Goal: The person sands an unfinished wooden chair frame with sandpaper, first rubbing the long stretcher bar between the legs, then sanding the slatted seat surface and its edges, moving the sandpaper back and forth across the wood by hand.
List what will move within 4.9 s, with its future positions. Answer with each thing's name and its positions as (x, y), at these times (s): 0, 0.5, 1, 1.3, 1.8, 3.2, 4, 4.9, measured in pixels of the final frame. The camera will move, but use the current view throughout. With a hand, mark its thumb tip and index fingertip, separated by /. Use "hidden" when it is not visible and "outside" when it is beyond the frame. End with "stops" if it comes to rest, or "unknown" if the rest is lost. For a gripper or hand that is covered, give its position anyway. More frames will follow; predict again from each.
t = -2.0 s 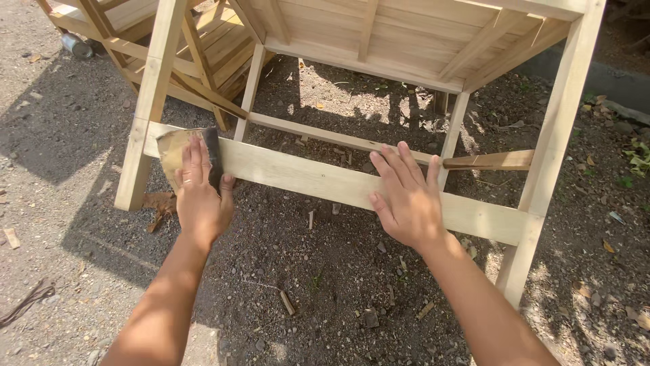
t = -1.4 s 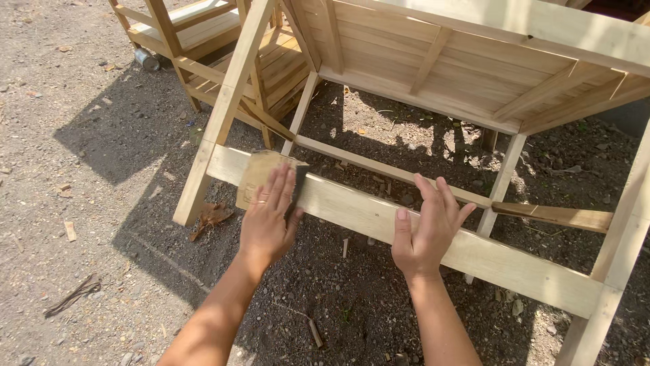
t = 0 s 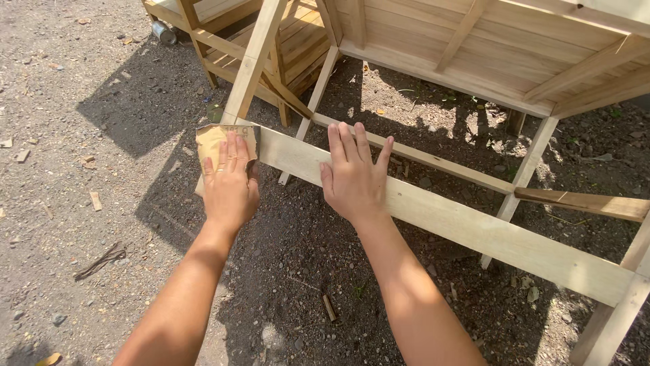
tan and black sandpaper sheet: (226, 148) (217, 150) (232, 156) (268, 158) (283, 158) (211, 176) (281, 161) (268, 163)
left hand: (255, 164)/(239, 132) (254, 164)/(239, 132) (266, 169)/(252, 135) (291, 182)/(288, 148) (304, 184)/(299, 151) (230, 193)/(217, 161) (299, 151)/(267, 153) (282, 154)/(270, 152)
right hand: (327, 161)/(337, 125) (317, 194)/(344, 155) (340, 193)/(347, 155) (339, 191)/(345, 157) (336, 188)/(342, 154) (344, 188)/(347, 160) (351, 182)/(355, 153) (350, 178)/(352, 150)

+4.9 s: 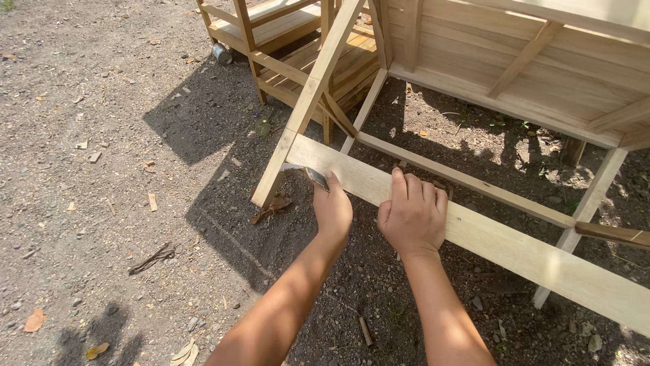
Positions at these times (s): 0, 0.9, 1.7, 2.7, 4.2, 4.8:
tan and black sandpaper sheet: (310, 175) (299, 129) (309, 137) (268, 185) (272, 165) (277, 150)
left hand: (325, 167)/(312, 164) (309, 167)/(313, 132) (322, 166)/(330, 150) (264, 215)/(270, 172) (284, 193)/(272, 156) (274, 173)/(272, 162)
right hand: (394, 198)/(399, 168) (392, 195)/(397, 168) (386, 193)/(390, 166) (395, 195)/(398, 165) (318, 194)/(313, 143) (318, 198)/(312, 144)

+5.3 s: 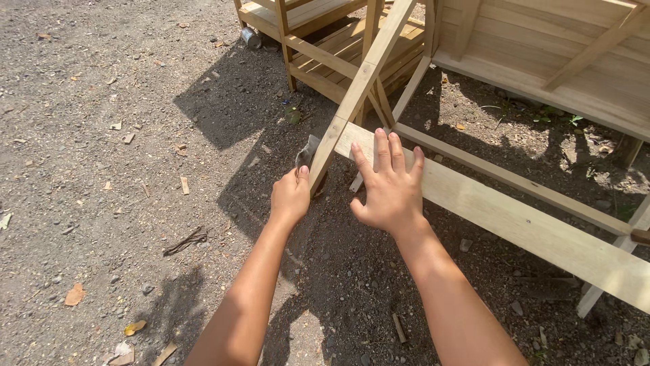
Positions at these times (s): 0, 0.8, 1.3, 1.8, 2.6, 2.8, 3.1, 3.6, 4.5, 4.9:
tan and black sandpaper sheet: (308, 158) (360, 209) (333, 167) (332, 163) (309, 188) (330, 160) (324, 170) (308, 196) (570, 249) outside
left hand: (304, 167)/(306, 175) (315, 145)/(310, 152) (318, 149)/(327, 148) (316, 151)/(317, 148) (312, 154)/(311, 149) (311, 152)/(308, 148) (310, 151)/(307, 146) (310, 145)/(305, 135) (475, 224)/(490, 183) (451, 219)/(456, 182)
right hand: (356, 201)/(356, 147) (368, 212)/(363, 202) (317, 168)/(318, 172) (321, 177)/(333, 165) (305, 184)/(325, 163) (314, 183)/(315, 177) (312, 190)/(320, 177) (298, 201)/(288, 194) (496, 230)/(519, 202) outside

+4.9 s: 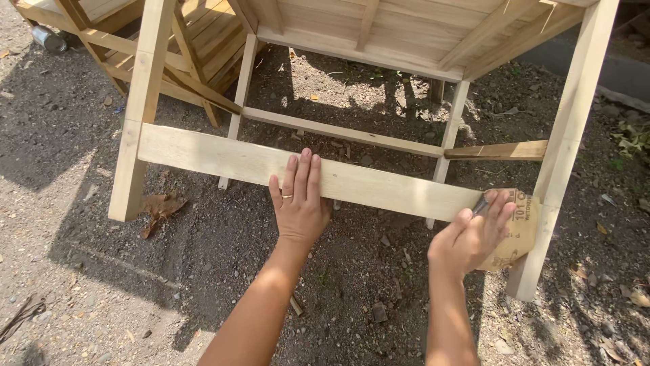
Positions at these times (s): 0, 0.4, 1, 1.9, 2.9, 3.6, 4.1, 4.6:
tan and black sandpaper sheet: (506, 228) (463, 217) (471, 210) (373, 199) (368, 168) (351, 166) (357, 171) (368, 198)
left hand: (322, 190)/(313, 158) (290, 189)/(294, 151) (289, 182)/(306, 148) (297, 170)/(305, 148) (291, 167)/(295, 147) (295, 153)/(290, 140) (293, 169)/(290, 144) (290, 179)/(291, 150)
right hand: (468, 205)/(495, 184) (419, 212)/(430, 180) (438, 207)/(464, 175) (333, 201)/(338, 171) (319, 169)/(332, 136) (299, 197)/(313, 144) (297, 180)/(327, 136) (301, 201)/(337, 157)

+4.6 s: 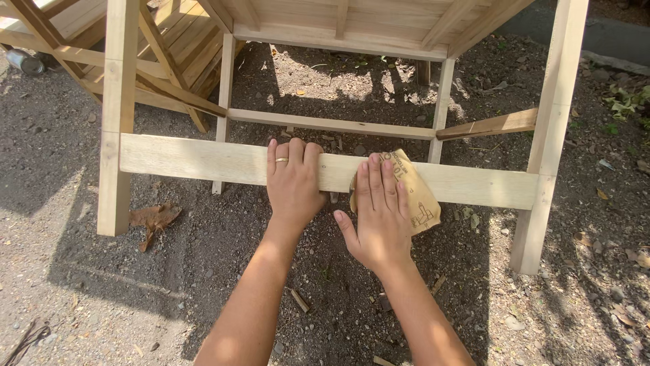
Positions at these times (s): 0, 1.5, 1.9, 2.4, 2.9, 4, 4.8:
tan and black sandpaper sheet: (398, 191) (397, 190) (410, 202) (438, 193) (436, 202) (439, 192) (419, 198)
left hand: (317, 181)/(317, 153) (304, 185)/(312, 157) (302, 185)/(308, 154) (379, 205)/(372, 162) (375, 202)/(370, 162) (374, 199)/(371, 162) (368, 189)/(368, 158)
right hand: (333, 201)/(364, 155) (353, 206)/(358, 171) (380, 199)/(386, 173) (400, 190)/(408, 168) (398, 197)/(406, 171) (404, 197)/(410, 175) (380, 193)/(389, 169)

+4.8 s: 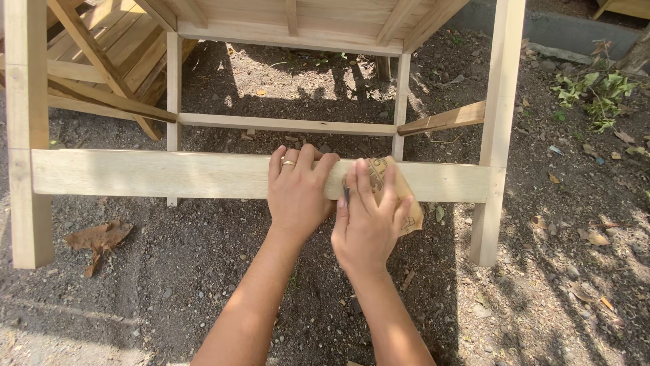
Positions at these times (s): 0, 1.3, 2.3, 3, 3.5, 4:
tan and black sandpaper sheet: (386, 195) (373, 184) (374, 209) (439, 188) (422, 193) (350, 188)
left hand: (336, 190)/(333, 159) (330, 174)/(327, 150) (330, 197)/(324, 159) (333, 198)/(321, 161) (335, 192)/(320, 157) (291, 192)/(311, 133)
right hand: (348, 194)/(356, 168) (331, 192)/(332, 167) (354, 223)/(360, 195) (419, 189)/(430, 168) (391, 191)/(405, 163) (312, 201)/(323, 168)

